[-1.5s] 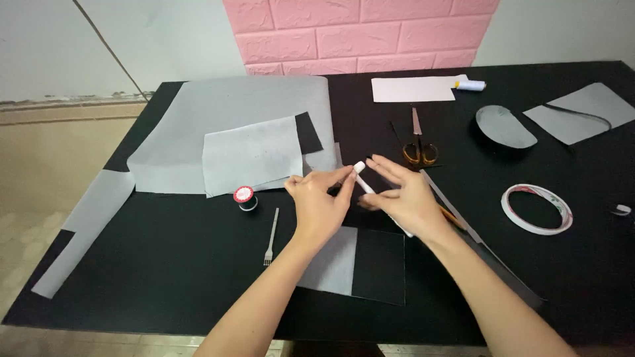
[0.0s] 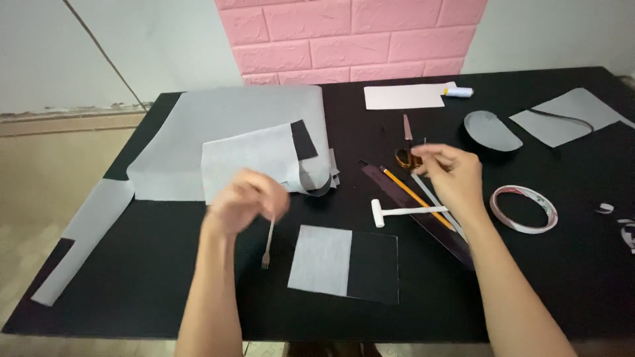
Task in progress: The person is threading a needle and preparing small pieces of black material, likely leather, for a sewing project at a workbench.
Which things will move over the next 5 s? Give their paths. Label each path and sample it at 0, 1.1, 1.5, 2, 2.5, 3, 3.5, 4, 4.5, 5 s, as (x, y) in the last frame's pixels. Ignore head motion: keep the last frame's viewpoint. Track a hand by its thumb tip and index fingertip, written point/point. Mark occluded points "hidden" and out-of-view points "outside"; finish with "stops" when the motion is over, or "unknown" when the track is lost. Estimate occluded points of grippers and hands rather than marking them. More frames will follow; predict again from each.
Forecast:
sewing needle with black thread: (423, 146) (394, 159) (413, 151) (447, 140) (474, 138) (487, 140) (387, 167) (357, 188) (358, 182) (375, 172)
left hand: (260, 196)/(273, 211) (232, 140)/(240, 138) (179, 149)/(187, 149) (156, 163)/(161, 161) (147, 179)/(150, 173) (118, 202)/(128, 199) (222, 141)/(213, 129) (352, 190)/(357, 186) (357, 187)/(361, 194) (365, 188)/(373, 205)
right hand: (425, 158)/(413, 150) (396, 163)/(393, 161) (422, 153)/(416, 152) (454, 147)/(449, 143) (479, 144)/(477, 138) (493, 141)/(494, 134) (390, 168)/(386, 165) (365, 191)/(362, 187) (364, 185)/(356, 179) (384, 169)/(374, 161)

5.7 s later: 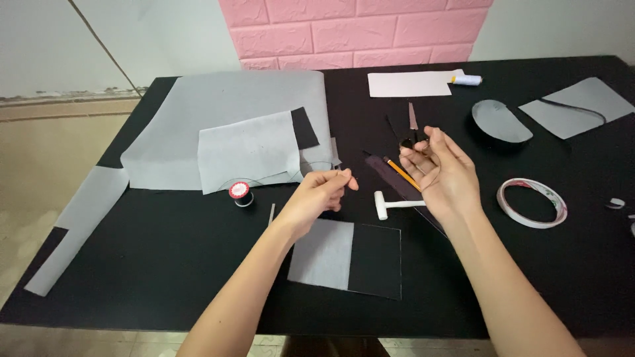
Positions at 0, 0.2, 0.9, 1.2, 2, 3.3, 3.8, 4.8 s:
black and grey rectangular leather piece: (348, 257) (348, 257) (348, 257) (348, 257) (348, 257) (348, 257) (360, 224) (360, 209)
sewing needle with black thread: (427, 134) (429, 131) (378, 162) (383, 166) (453, 123) (569, 113) (371, 166) (368, 176)
left hand: (349, 171)/(351, 190) (343, 176)/(343, 193) (369, 182)/(365, 169) (375, 188)/(380, 186) (302, 166)/(309, 163) (348, 244)/(350, 209) (360, 203)/(357, 192) (355, 185)/(355, 178)
right hand: (435, 131)/(426, 128) (438, 133)/(430, 127) (388, 158)/(373, 154) (390, 154)/(372, 157) (448, 140)/(438, 128) (564, 127)/(568, 111) (382, 176)/(372, 171) (376, 186)/(374, 189)

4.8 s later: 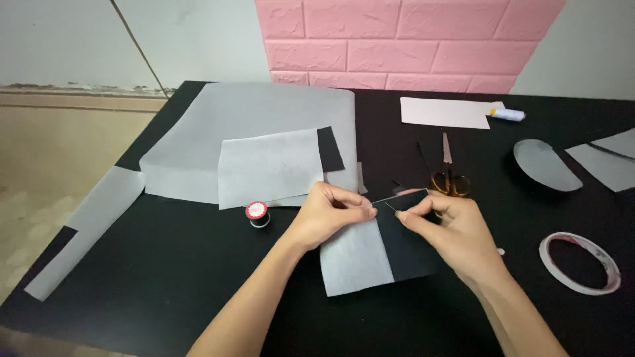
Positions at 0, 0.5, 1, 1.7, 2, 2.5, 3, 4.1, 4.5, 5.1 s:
black and grey rectangular leather piece: (380, 242) (380, 241) (381, 244) (373, 243) (374, 238) (372, 232) (372, 229) (373, 228) (368, 219) (375, 211)
left hand: (376, 215)/(376, 207) (378, 211)/(376, 200) (375, 211)/(376, 209) (374, 210)/(378, 215) (377, 213)/(377, 224) (374, 211)/(378, 221) (372, 211)/(375, 215) (372, 209)/(361, 226) (361, 200)/(345, 225) (368, 200)/(370, 201)
right hand: (400, 221)/(397, 223) (404, 219)/(403, 219) (408, 217)/(408, 220) (393, 220)/(392, 228) (394, 218)/(394, 231) (393, 220)/(393, 229) (395, 219)/(396, 232) (393, 218)/(394, 231) (388, 217)/(389, 229) (391, 215)/(380, 216)

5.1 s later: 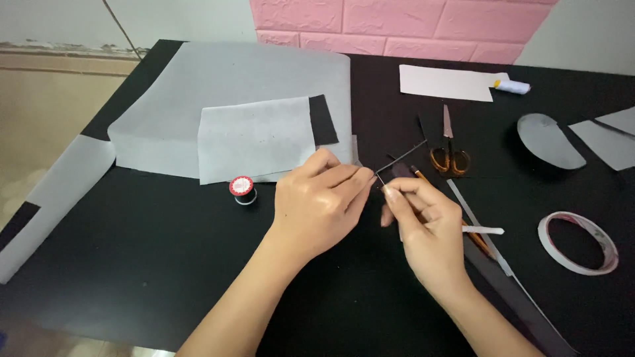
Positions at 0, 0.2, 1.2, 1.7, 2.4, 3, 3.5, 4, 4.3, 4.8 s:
black and grey rectangular leather piece: (374, 189) (375, 189) (383, 204) (380, 214) (379, 213) (375, 188) (382, 186) (388, 187) (398, 217) (430, 275)
sewing needle with black thread: (381, 180) (382, 180) (390, 180) (389, 185) (389, 185) (384, 186) (384, 187) (389, 187) (396, 191) (407, 199)
left hand: (365, 177)/(367, 178) (364, 178)/(365, 180) (382, 180)/(385, 180) (382, 183)/(390, 177) (380, 183)/(387, 182) (372, 186)/(376, 183) (364, 185)/(374, 191) (375, 190)/(385, 187) (366, 172)/(383, 155) (404, 204)/(409, 202)
right hand: (389, 194)/(377, 194) (391, 190)/(378, 190) (398, 193)/(386, 191) (402, 197)/(388, 199) (400, 197)/(387, 200) (396, 199)/(380, 195) (394, 196)/(382, 199) (396, 194)/(384, 192) (427, 189)/(425, 193) (429, 217)/(420, 217)

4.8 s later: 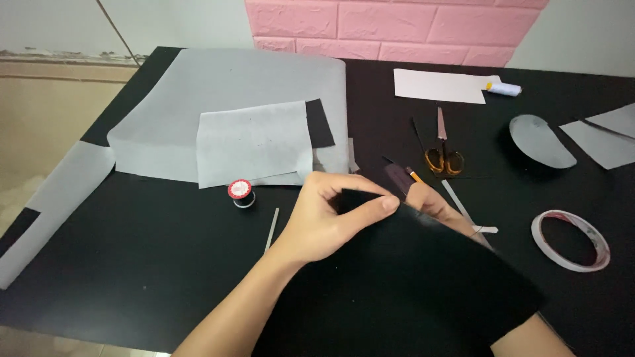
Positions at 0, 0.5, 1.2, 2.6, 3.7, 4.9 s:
black and grey rectangular leather piece: (427, 273) (411, 258) (384, 202) (381, 196) (387, 208) (384, 262)
sewing needle with black thread: (404, 199) (403, 202) (408, 175) (393, 182) (392, 183) hidden
left hand: (400, 203)/(405, 201) (395, 205)/(395, 201) (393, 183)/(396, 176) (380, 180)/(383, 176) (389, 191)/(395, 194) (383, 208)/(381, 125)
right hand: (426, 216)/(417, 216) (415, 214)/(411, 220) (410, 177)/(409, 185) (404, 189)/(399, 187) (407, 192)/(400, 197) (398, 225)/(395, 235)

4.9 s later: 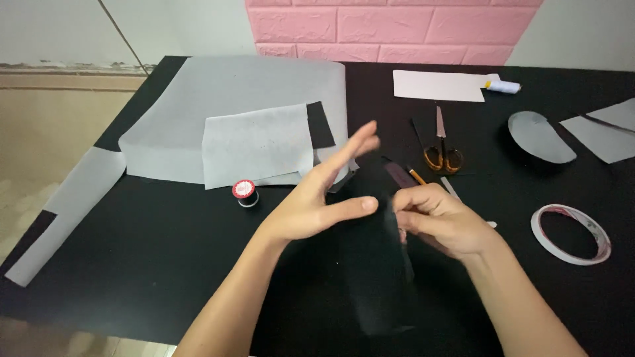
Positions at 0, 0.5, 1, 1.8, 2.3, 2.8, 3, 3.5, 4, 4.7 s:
black and grey rectangular leather piece: (379, 258) (387, 229) (382, 218) (381, 223) (370, 209) (345, 187) (330, 172) (270, 135) (171, 139) (132, 139)
sewing needle with black thread: hidden (377, 177) (380, 175) (411, 175) (463, 142) (505, 127) (531, 125) (579, 127) (595, 140) (627, 146)
left hand: (375, 205)/(372, 126) (368, 181)/(365, 167) (374, 181)/(370, 172) (384, 187)/(376, 183) (363, 174)/(358, 175) (337, 153)/(334, 153) (312, 139)/(308, 137) (236, 116)/(233, 121) (131, 140)/(133, 143) (104, 152)/(101, 142)
right hand: (392, 221)/(390, 232) (406, 175)/(387, 176) (388, 180)/(383, 174) (420, 167)/(411, 184) (464, 141)/(458, 154) (502, 128)/(498, 136) (531, 124)/(532, 142) (581, 128)/(571, 134) (594, 140)/(590, 140) (631, 146)/(621, 152)

